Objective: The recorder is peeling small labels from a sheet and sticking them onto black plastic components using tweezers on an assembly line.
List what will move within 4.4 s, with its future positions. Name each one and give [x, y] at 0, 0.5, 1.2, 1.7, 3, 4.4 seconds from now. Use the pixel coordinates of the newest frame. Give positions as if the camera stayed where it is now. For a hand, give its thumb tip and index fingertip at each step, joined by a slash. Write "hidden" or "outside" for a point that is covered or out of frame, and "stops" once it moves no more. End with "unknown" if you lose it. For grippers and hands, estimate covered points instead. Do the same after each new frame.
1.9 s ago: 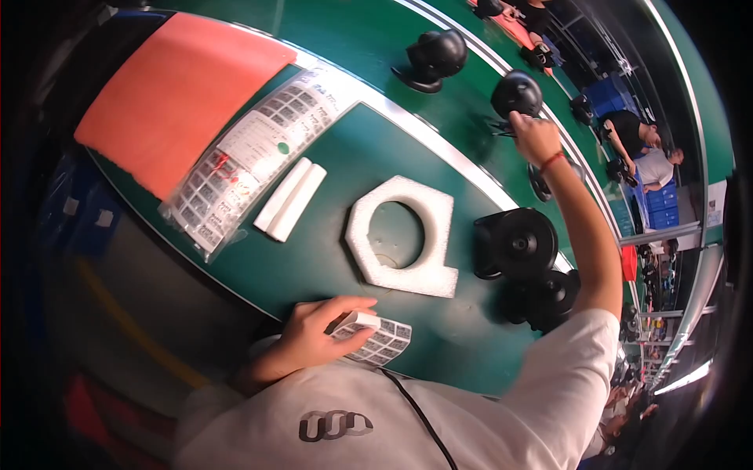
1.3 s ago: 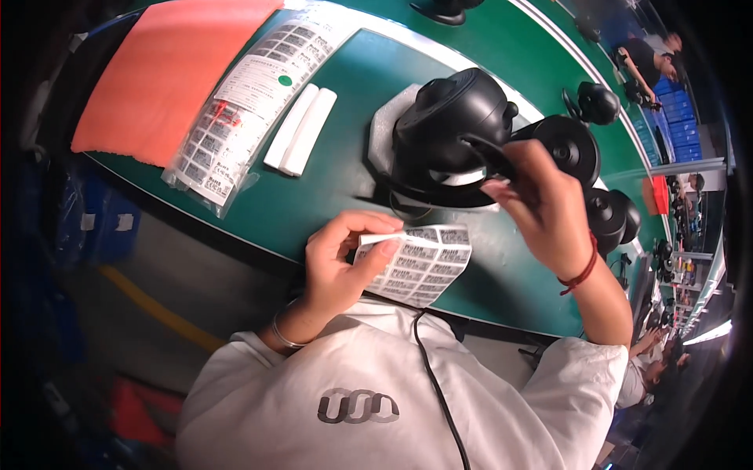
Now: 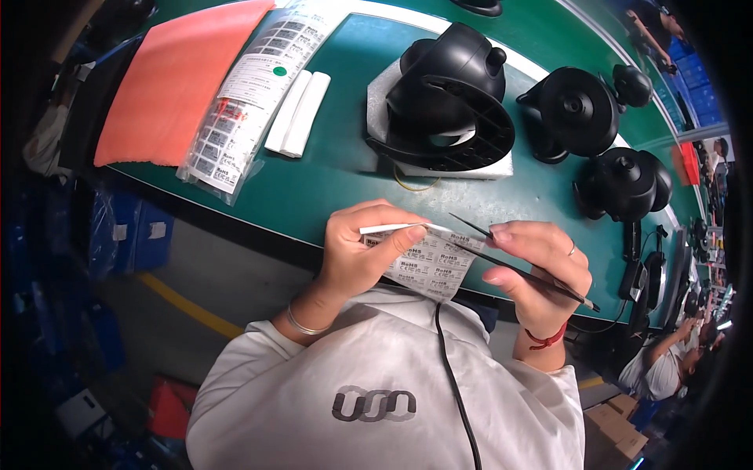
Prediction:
sheet of RoHS labels: [428, 261] [427, 271] [379, 250] [378, 256] [379, 257] [394, 267]
black tweezers: [524, 264] [501, 291] [458, 250] [448, 239] [454, 222] [547, 131]
black plastic fan housing: [447, 100] [447, 100] [447, 100] [447, 100] [447, 100] [490, 102]
small RoHS label: hidden [427, 231] [419, 167] [411, 161] [408, 164] hidden
left hand: [418, 231]/[420, 220] [417, 238]/[425, 217] [367, 227]/[337, 155] [366, 233]/[347, 163] [371, 230]/[349, 152] [396, 228]/[381, 146]
right hand: [477, 272]/[496, 236] [456, 275]/[473, 262] [431, 218]/[438, 203] [422, 205]/[431, 191] [432, 196]/[442, 188] [525, 131]/[538, 102]

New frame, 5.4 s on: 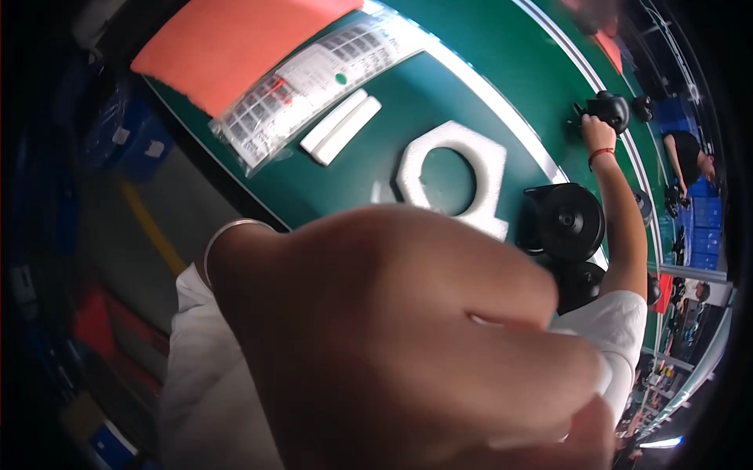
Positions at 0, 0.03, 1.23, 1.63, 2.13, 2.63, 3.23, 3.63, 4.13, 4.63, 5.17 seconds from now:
sheet of RoHS labels: hidden hidden [410, 277] [400, 262] [392, 267] [404, 260] [393, 276] [388, 258] [388, 262] [378, 266] [379, 268]
black tweezers: hidden hidden hidden hidden [598, 104] [463, 333] [452, 297] [515, 306] [471, 297] [453, 272] hidden
black plastic fan housing: [605, 113] [605, 115] [621, 212] stops
black plastic fan housing: [641, 206] [641, 206] [685, 217] [536, 171] [475, 148] stops
small RoHS label: hidden hidden hidden hidden hidden hidden hidden [425, 238] [425, 245] [443, 197] hidden
left hand: [499, 430]/[534, 372] [508, 431]/[543, 373] [416, 254]/[421, 209] [405, 240]/[415, 189] [386, 240]/[383, 223] [401, 268]/[398, 261] [391, 259]/[391, 239] [388, 238]/[387, 209] [384, 244]/[388, 200] [373, 250]/[382, 190] [374, 252]/[383, 194]
right hand: [586, 123]/[586, 125] [586, 125]/[586, 127] [675, 225]/[700, 209] [559, 185]/[530, 104] [545, 104]/[555, 77] [429, 291]/[444, 281] [429, 273]/[432, 269] [505, 289]/[505, 280] [440, 285]/[455, 271] [439, 245]/[448, 236] unknown

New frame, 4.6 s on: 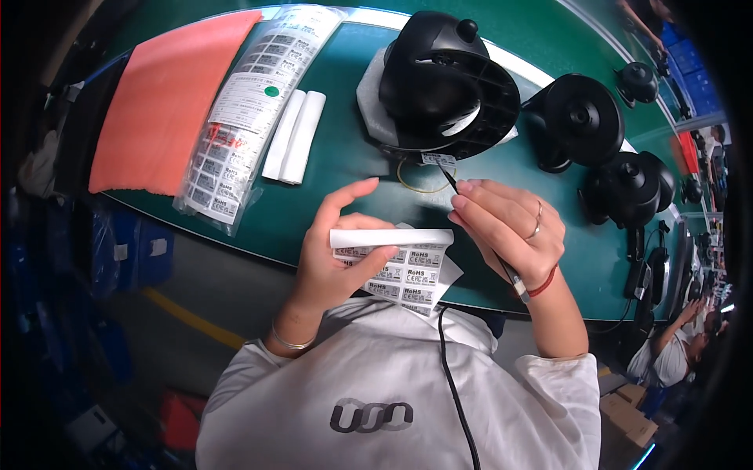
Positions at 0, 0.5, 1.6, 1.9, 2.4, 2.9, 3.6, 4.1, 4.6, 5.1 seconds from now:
sheet of RoHS labels: [406, 266] [407, 268] [411, 267] [410, 269] [413, 262] [416, 262] [404, 241] [430, 253] [435, 289] [426, 261]
black tweezers: [488, 237] hidden [493, 76] outside hidden hidden hidden [507, 227] [518, 239] [562, 226]
black plastic fan housing: [447, 87] [447, 87] [440, 82] outside [543, 5] [579, 36] stops
black plastic fan housing: hidden hidden outside outside outside outside [428, 87] [443, 84] stops
left hand: [393, 251]/[370, 183] [395, 252]/[373, 187] [400, 250]/[390, 193] [401, 254]/[395, 205] [408, 258]/[401, 210] [407, 252]/[400, 209] [373, 222]/[373, 219] [427, 251]/[410, 242] [395, 247]/[397, 213] [399, 228]/[402, 217]

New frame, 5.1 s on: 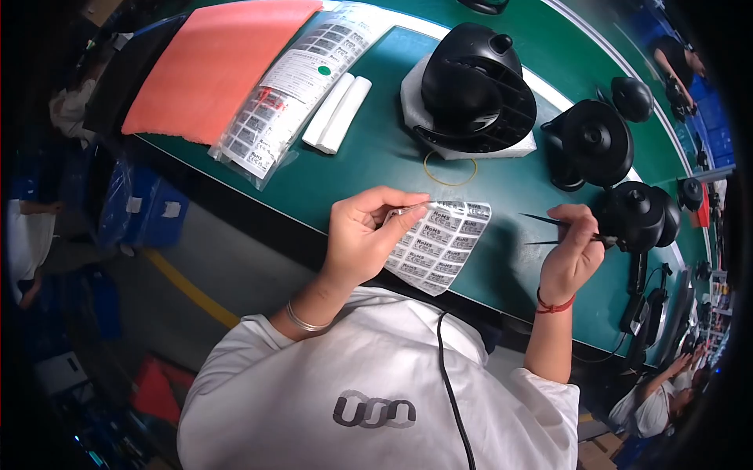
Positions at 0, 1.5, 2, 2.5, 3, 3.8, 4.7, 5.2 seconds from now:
black tweezers: [567, 231] [493, 213] [520, 186] [553, 99] hidden hidden [534, 96] [482, 248]
black plastic fan housing: [475, 89] [475, 89] [475, 89] [475, 89] outside [579, 45] stops
black plastic fan housing: [482, 5] [482, 5] [482, 5] [482, 5] [482, 5] [593, 46] [473, 79] [480, 92]
left hand: [418, 207]/[423, 199] [420, 238]/[411, 174] [423, 237]/[415, 180] [427, 233]/[423, 186] [430, 243]/[432, 205] [426, 248]/[423, 216] [421, 227]/[418, 198] [438, 234]/[435, 213]
right hand: [581, 210]/[553, 218] [483, 199]/[480, 178] [496, 183]/[503, 170] [517, 109]/[530, 83] [497, 16]/[500, 16] [573, 78]/[579, 72] [512, 112]/[530, 91] [464, 245]/[466, 235]

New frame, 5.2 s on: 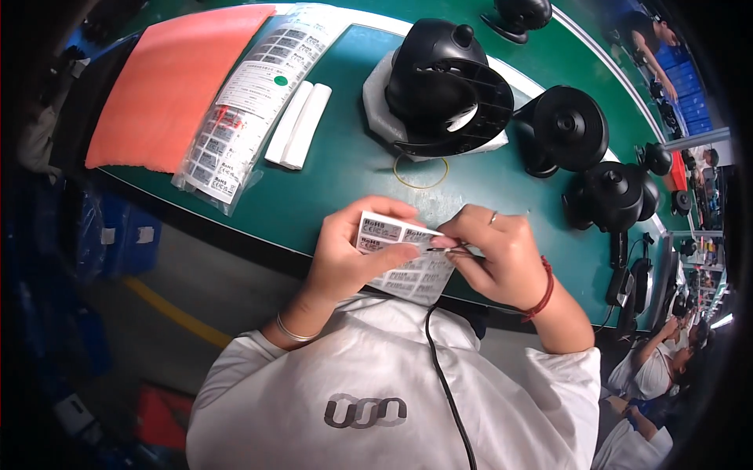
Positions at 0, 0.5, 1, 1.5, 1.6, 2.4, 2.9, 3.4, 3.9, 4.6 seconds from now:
black tweezers: [461, 249] [541, 215] [496, 253] [489, 218] [489, 213] [488, 204] [531, 181] [434, 39] hidden hidden
black plastic fan housing: [447, 89] [447, 89] [447, 89] [447, 89] [447, 89] [447, 89] [447, 89] [453, 25] [532, 4] [565, 33]
small RoHS label: hidden hidden [415, 215] [434, 154] [431, 152] [429, 156] [434, 154] hidden hidden hidden
left hand: [415, 241]/[409, 220] [403, 227]/[404, 213] [406, 231]/[393, 174] [409, 234]/[396, 181] [409, 234]/[395, 183] [409, 236]/[400, 190] [408, 237]/[402, 194] [403, 239]/[392, 195] [406, 248]/[401, 214] [405, 245]/[399, 212]
right hand: [443, 248]/[444, 238] [523, 209]/[522, 190] [458, 252]/[467, 234] [465, 204]/[470, 190] [465, 197]/[468, 184] [467, 190]/[466, 181] [518, 175]/[508, 175] [463, 65]/[471, 38] [515, 26]/[516, 28] [551, 199]/[548, 176]

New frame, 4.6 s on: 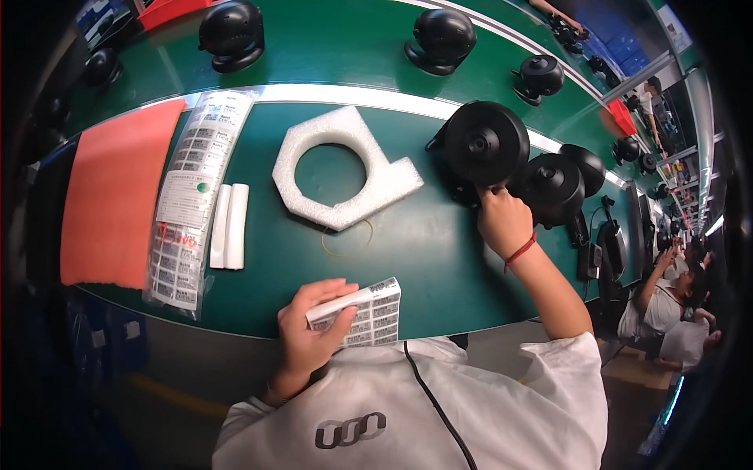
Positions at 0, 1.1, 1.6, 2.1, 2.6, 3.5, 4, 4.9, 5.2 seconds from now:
sheet of RoHS labels: [367, 315] [358, 319] [359, 316] [358, 317] [349, 310] [349, 317] [382, 364] [337, 360] [344, 360]
black tweezers: hidden [406, 287] [415, 270] [419, 260] [460, 251] [419, 290] [450, 315] [317, 318] [326, 316]
black plastic fan housing: [481, 146] [335, 165] [335, 165] [335, 165] [335, 165] [335, 165] [335, 165] [299, 67] [351, 9]
small RoHS label: hidden hidden hidden hidden [364, 267] [347, 236] [388, 263] [254, 294] [267, 297]
left hand: [352, 308]/[338, 282] [339, 297]/[315, 268] [334, 294]/[304, 262] [346, 300]/[317, 265] [331, 288]/[301, 256] [337, 302]/[301, 259] [396, 346]/[391, 312] [286, 297]/[317, 284] [298, 299]/[328, 288]
right hand: [491, 209]/[481, 188] [384, 299]/[380, 273] [381, 294]/[382, 264] [380, 294]/[381, 272] [427, 283]/[427, 241] [402, 275]/[383, 262] [434, 302]/[427, 301] [336, 87]/[348, 56] [347, 44]/[345, 43]

